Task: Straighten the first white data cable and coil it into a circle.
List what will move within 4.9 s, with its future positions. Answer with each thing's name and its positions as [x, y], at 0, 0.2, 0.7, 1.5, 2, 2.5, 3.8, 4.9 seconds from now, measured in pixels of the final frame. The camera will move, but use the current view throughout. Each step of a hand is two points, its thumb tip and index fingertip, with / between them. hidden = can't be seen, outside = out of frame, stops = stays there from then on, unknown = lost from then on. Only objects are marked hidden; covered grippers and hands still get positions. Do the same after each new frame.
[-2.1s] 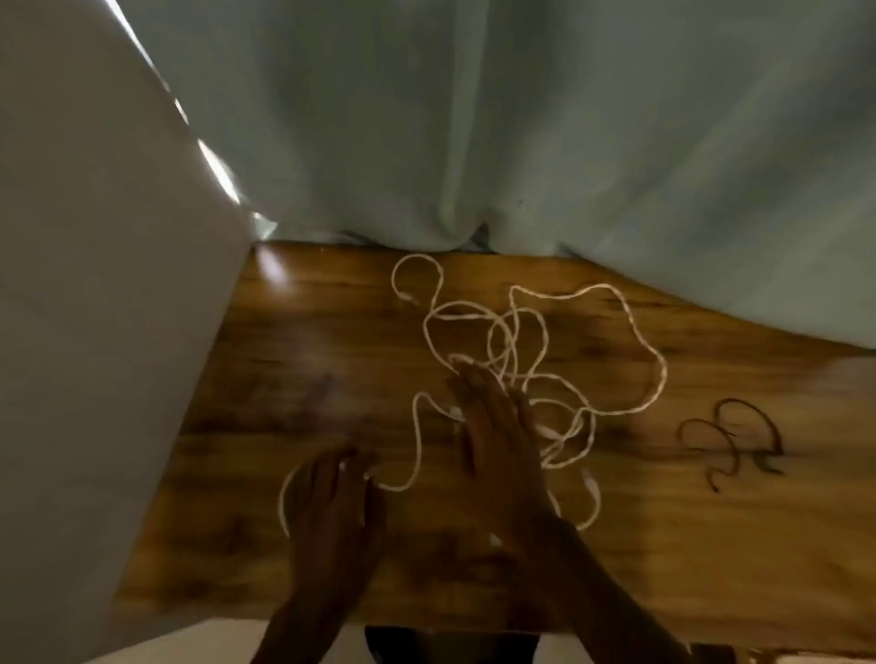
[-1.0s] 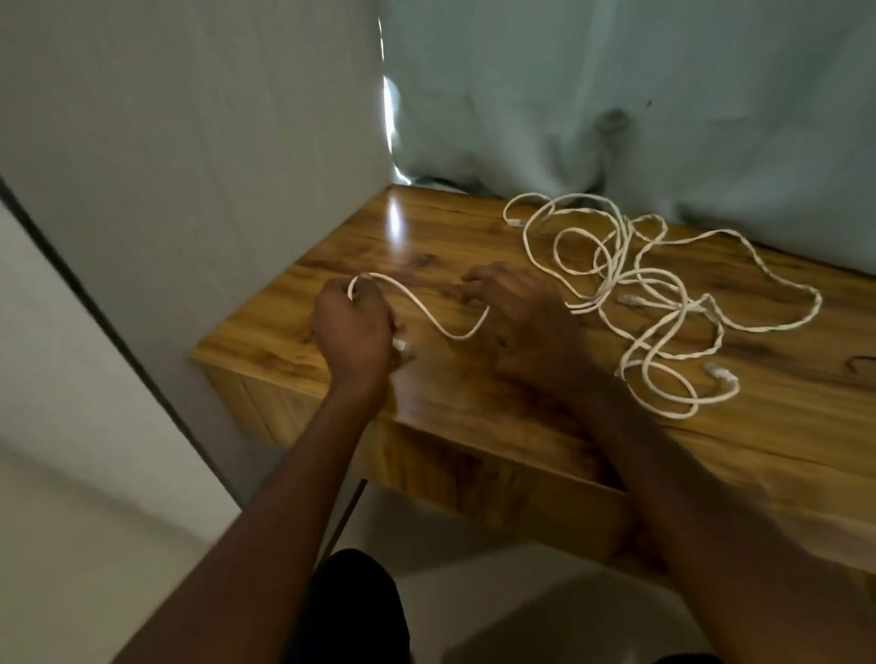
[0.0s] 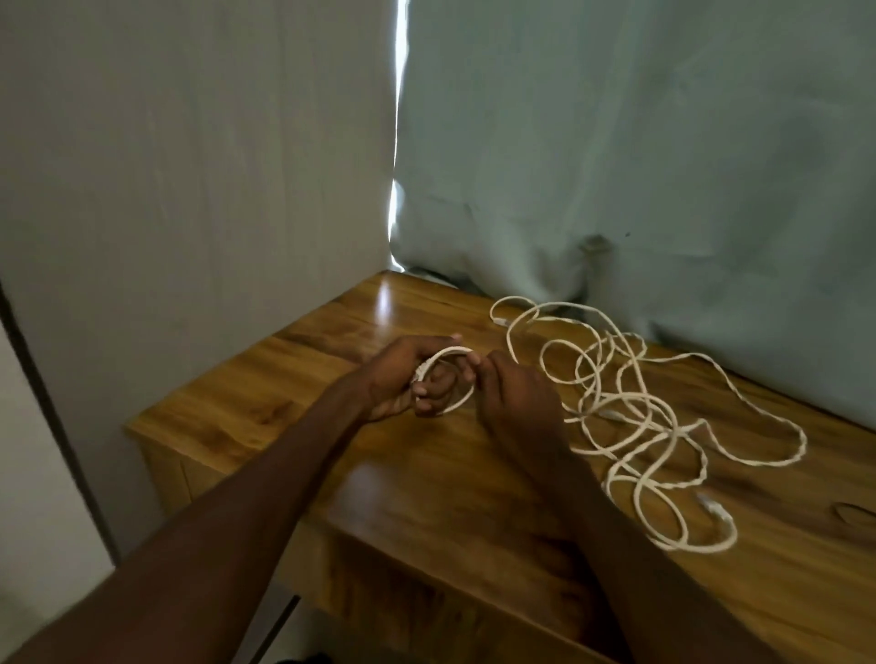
smooth white data cable: [465, 370] [469, 351] [513, 326] [448, 336] [492, 332] [492, 326] [510, 341] [468, 317]
left hand: [458, 339]/[470, 381] [453, 333]/[458, 357] [496, 311]/[512, 324] [437, 277]/[451, 276] [483, 324]/[480, 344] [479, 297]/[473, 314] [500, 329]/[501, 335] [428, 268]/[442, 268]
right hand: [481, 353]/[481, 375] [479, 328]/[475, 338] [529, 309]/[519, 327] [443, 371]/[452, 367] [492, 324]/[496, 315] [505, 309]/[497, 302] [543, 289]/[533, 299] [470, 368]/[471, 350]

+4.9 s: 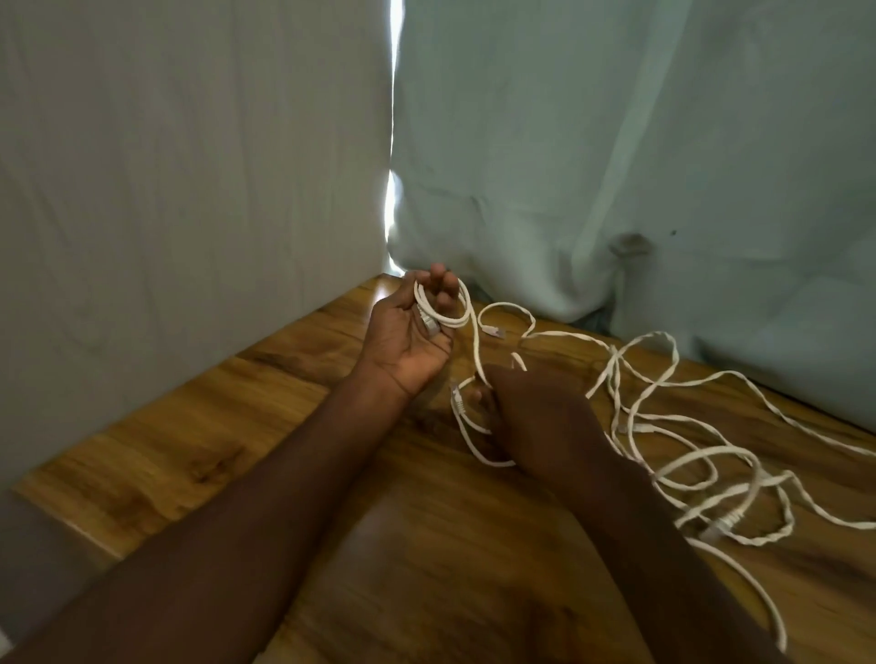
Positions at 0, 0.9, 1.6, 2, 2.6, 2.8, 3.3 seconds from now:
smooth white data cable: [472, 335] [511, 384] [456, 392] [499, 388] [523, 338] [535, 333] [541, 320]
left hand: [424, 274]/[440, 274] [488, 308]/[488, 345] [457, 287]/[465, 316] [447, 286]/[458, 314] [391, 305]/[393, 311] [391, 313]/[386, 315] [389, 303]/[389, 309]
right hand: [474, 401]/[476, 376] [541, 311]/[528, 297] [467, 407]/[473, 401] [545, 382]/[548, 392] [555, 363]/[548, 385] [590, 372]/[573, 375] [678, 313]/[671, 300]

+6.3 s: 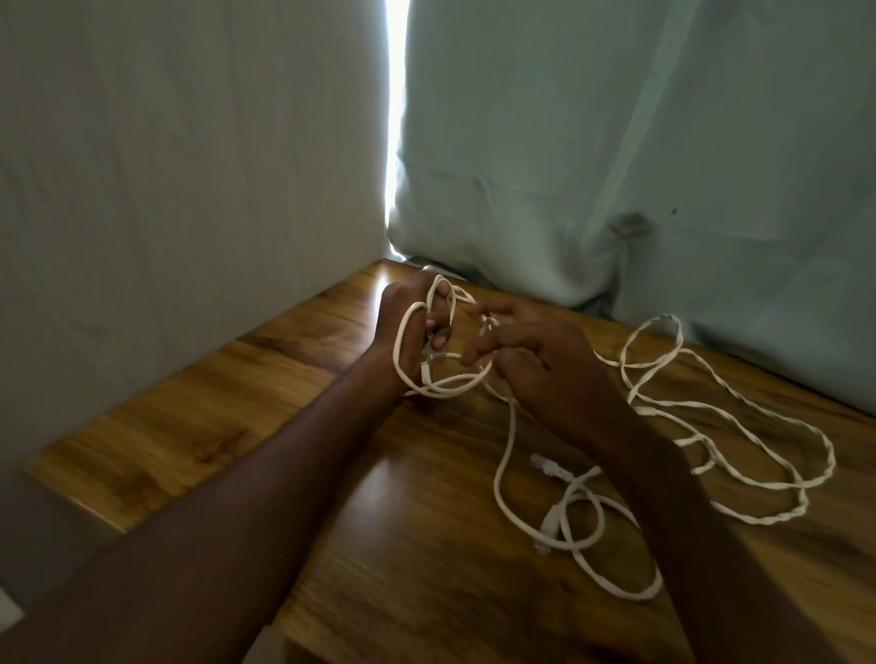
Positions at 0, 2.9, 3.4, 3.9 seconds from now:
smooth white data cable: [458, 383] [471, 345] [489, 351] [434, 341]
twisted white data cable: [691, 411] [698, 403] [702, 411] [700, 390]
right hand: [495, 349]/[465, 358] [483, 366]/[482, 357] [577, 299]/[572, 326] [618, 302]/[602, 297]

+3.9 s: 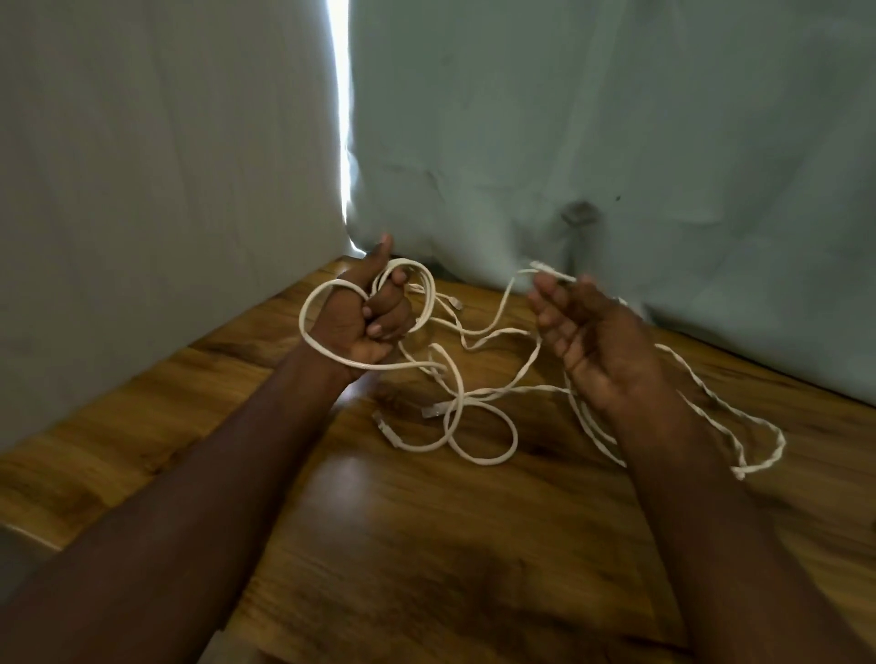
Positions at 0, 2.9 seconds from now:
twisted white data cable: [643, 367] [620, 398]
left hand: [390, 242]/[402, 283] [405, 278]/[408, 314]
right hand: [566, 287]/[551, 283] [434, 366]/[422, 321]

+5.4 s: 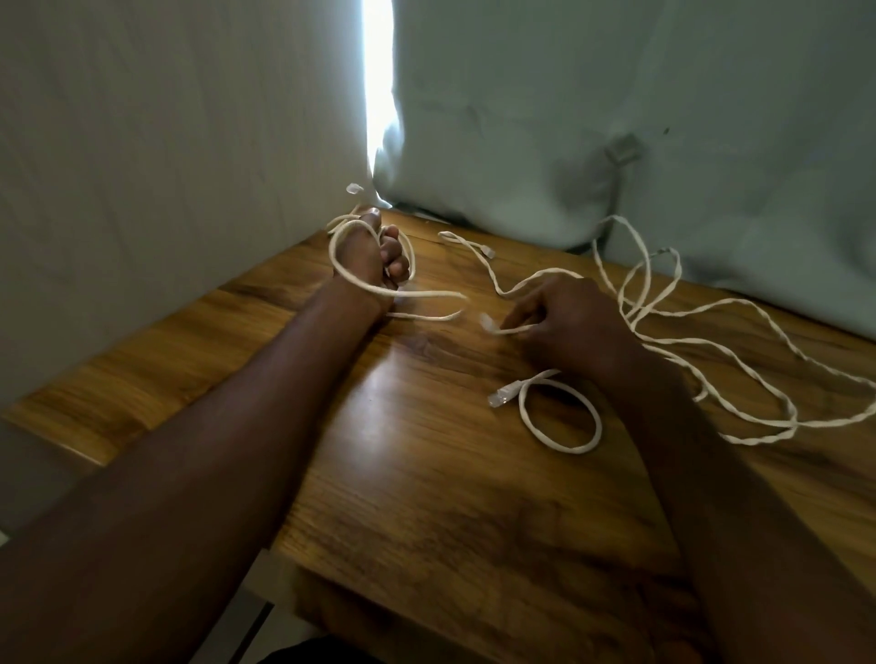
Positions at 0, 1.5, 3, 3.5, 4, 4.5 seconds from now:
smooth white data cable: [381, 274] [493, 256] [404, 232] [496, 261] [449, 230] [440, 246]
twisted white data cable: [657, 349] [693, 325] stops
left hand: [374, 215]/[387, 234] [477, 216]/[481, 237] [421, 201]/[414, 218] [508, 238]/[481, 283] [420, 177]/[426, 168] [432, 177]/[459, 193]
right hand: [506, 332]/[499, 324] [560, 250]/[555, 234] [471, 245]/[456, 276] [578, 200]/[570, 196] [474, 299]/[480, 297] [437, 361]/[413, 320]

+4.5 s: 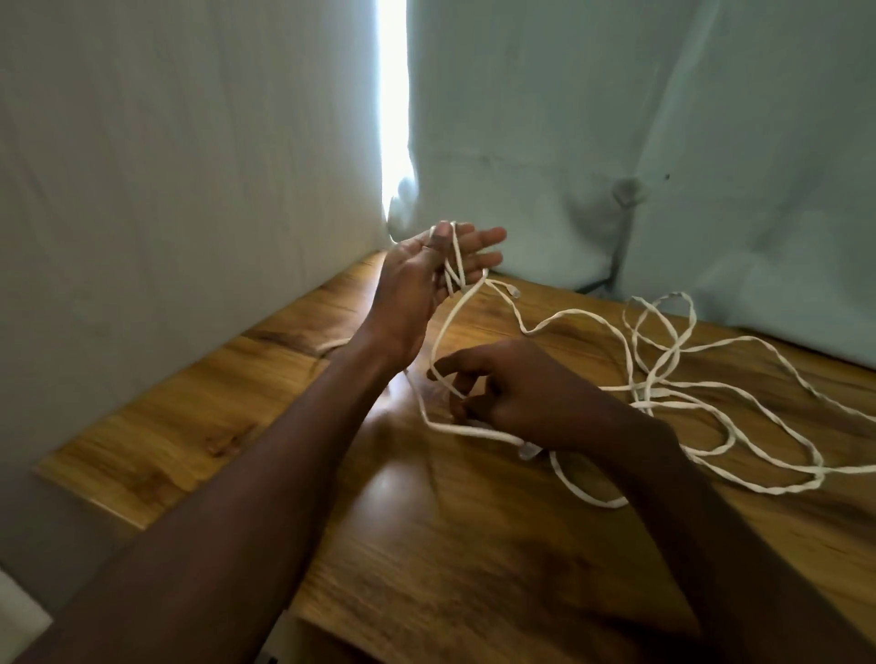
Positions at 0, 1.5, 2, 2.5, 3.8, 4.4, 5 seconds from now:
smooth white data cable: [456, 294] [503, 300] [494, 301] [507, 344] [497, 305] [482, 272] [452, 266]
left hand: [449, 230]/[473, 243] [483, 271]/[494, 315] [479, 279]/[477, 328] [525, 314]/[500, 360] [492, 260]/[494, 318] [461, 237]/[466, 257] [427, 206]/[462, 238]
right hand: [455, 408]/[430, 366] [556, 316]/[547, 296] [522, 311]/[506, 302] [605, 271]/[597, 246] [508, 341]/[502, 249] [518, 272]/[511, 263] [457, 337]/[458, 345]

